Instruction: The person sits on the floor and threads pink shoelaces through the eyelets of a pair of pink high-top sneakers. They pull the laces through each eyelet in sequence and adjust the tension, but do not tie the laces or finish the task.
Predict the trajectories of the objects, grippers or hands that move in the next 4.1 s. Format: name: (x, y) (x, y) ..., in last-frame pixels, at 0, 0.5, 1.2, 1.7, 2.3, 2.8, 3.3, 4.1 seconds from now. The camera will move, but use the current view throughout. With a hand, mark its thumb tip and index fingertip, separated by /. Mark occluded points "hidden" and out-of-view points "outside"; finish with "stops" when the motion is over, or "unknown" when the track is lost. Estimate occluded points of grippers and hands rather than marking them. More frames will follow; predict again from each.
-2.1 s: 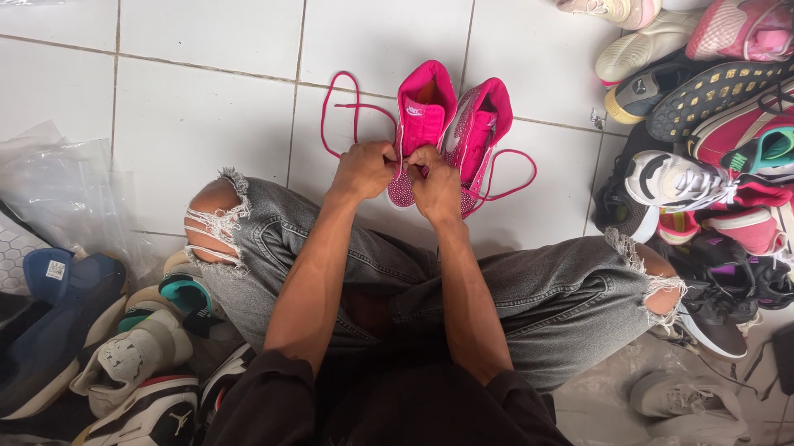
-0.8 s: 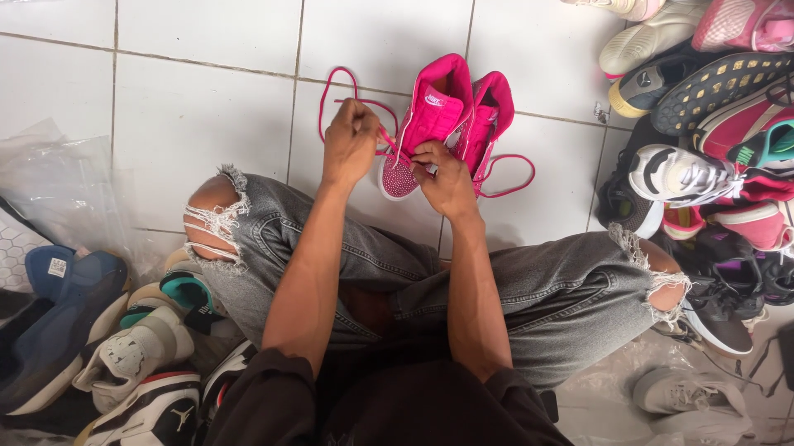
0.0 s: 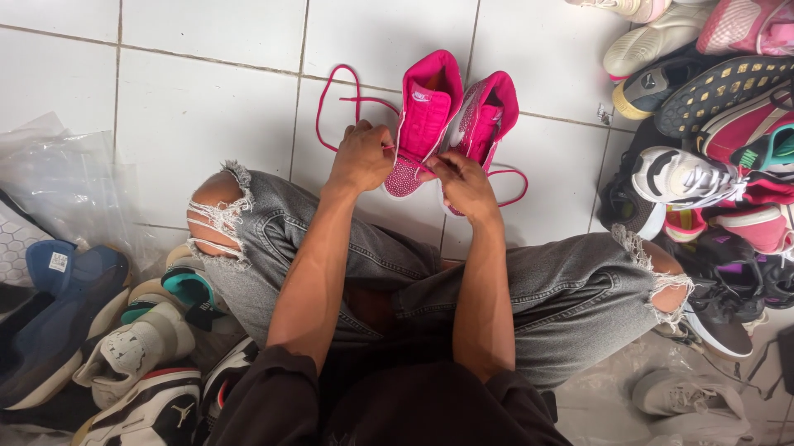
pink high-top sneaker: (424, 121) (433, 119) (415, 126) (417, 125) (418, 125) (429, 130) (412, 137) (413, 137)
left hand: (388, 148)/(389, 149) (394, 133)/(386, 141) (373, 112)/(376, 119) (383, 155)/(386, 152) (380, 146)/(379, 157) (391, 137)/(390, 157) (385, 135)/(389, 150) (378, 173)/(384, 174)
right hand: (431, 162)/(427, 163) (434, 171)/(429, 176) (432, 173)/(429, 181) (441, 167)/(440, 168) (437, 178)/(434, 185) (433, 179)/(433, 180) (438, 173)/(435, 182) (438, 161)/(428, 165)

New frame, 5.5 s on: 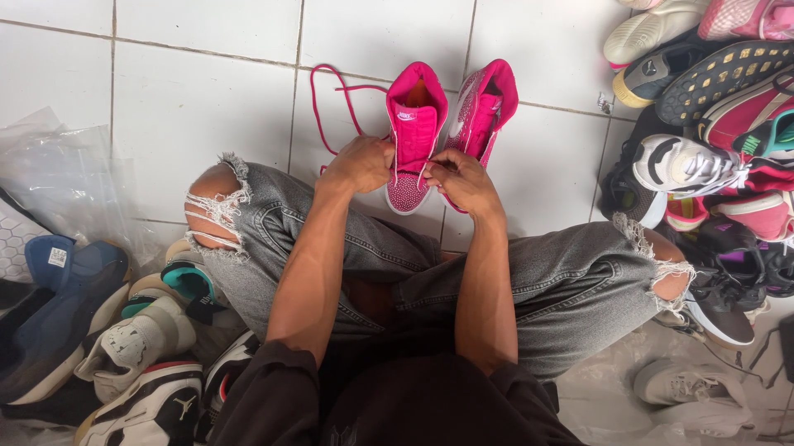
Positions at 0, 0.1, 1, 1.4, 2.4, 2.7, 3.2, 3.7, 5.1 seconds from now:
right hand: (428, 168)/(426, 165) (429, 169)/(428, 166) (431, 170)/(431, 169) (437, 154)/(430, 162) (438, 149)/(429, 161) (441, 149)/(431, 156) (441, 174)/(430, 137) (429, 181)/(427, 143) (435, 187)/(428, 150)

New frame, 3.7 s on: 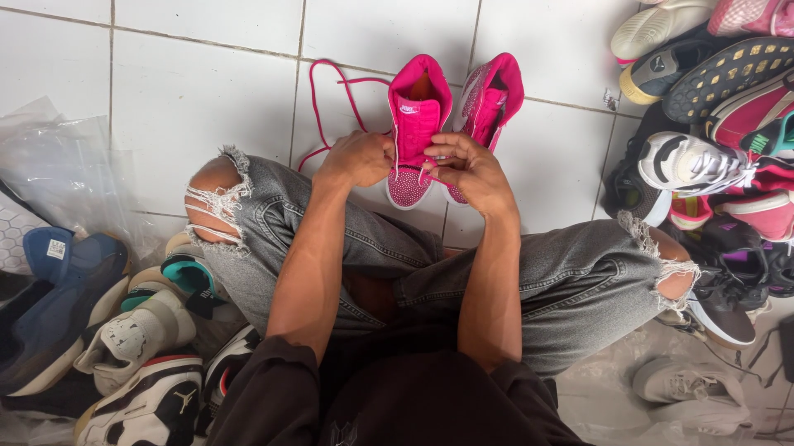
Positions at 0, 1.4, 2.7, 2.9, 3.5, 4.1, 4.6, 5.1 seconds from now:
right hand: (432, 176)/(430, 138) (438, 182)/(432, 144) (441, 177)/(437, 161) (439, 174)/(436, 158) (442, 179)/(436, 163) (441, 187)/(441, 185) (437, 182)/(440, 183) (421, 178)/(423, 169)

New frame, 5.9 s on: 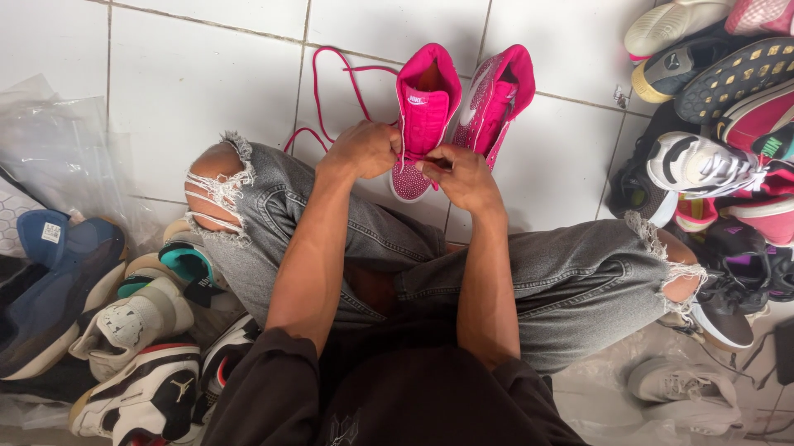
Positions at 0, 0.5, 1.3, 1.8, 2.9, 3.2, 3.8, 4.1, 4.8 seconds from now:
right hand: (422, 170)/(423, 166) (416, 167)/(416, 158) (415, 163)/(414, 154) (414, 164)/(413, 156) (426, 155)/(423, 156) (434, 144)/(430, 154) (456, 131)/(439, 150) (443, 180)/(435, 158) (441, 176)/(439, 168)

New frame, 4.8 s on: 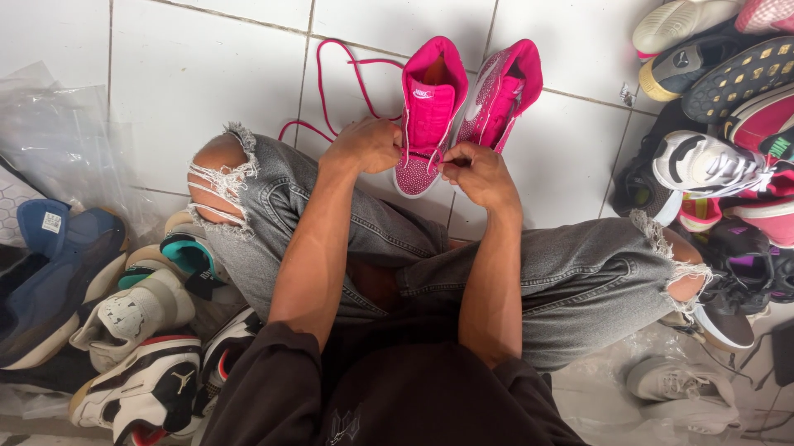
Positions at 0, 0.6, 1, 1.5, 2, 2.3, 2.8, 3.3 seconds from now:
left hand: (388, 155)/(398, 162) (388, 155)/(401, 161) (390, 154)/(398, 161) (389, 153)/(398, 161) (389, 148)/(393, 152) (419, 149)/(428, 150) (419, 151)/(418, 151) (399, 149)/(400, 150)
right hand: (444, 170)/(442, 163) (445, 164)/(444, 152) (441, 161)/(432, 151) (433, 166)/(423, 159) (439, 166)/(440, 160) (436, 165)/(437, 159) (431, 158)/(431, 154) (431, 163)/(430, 156)

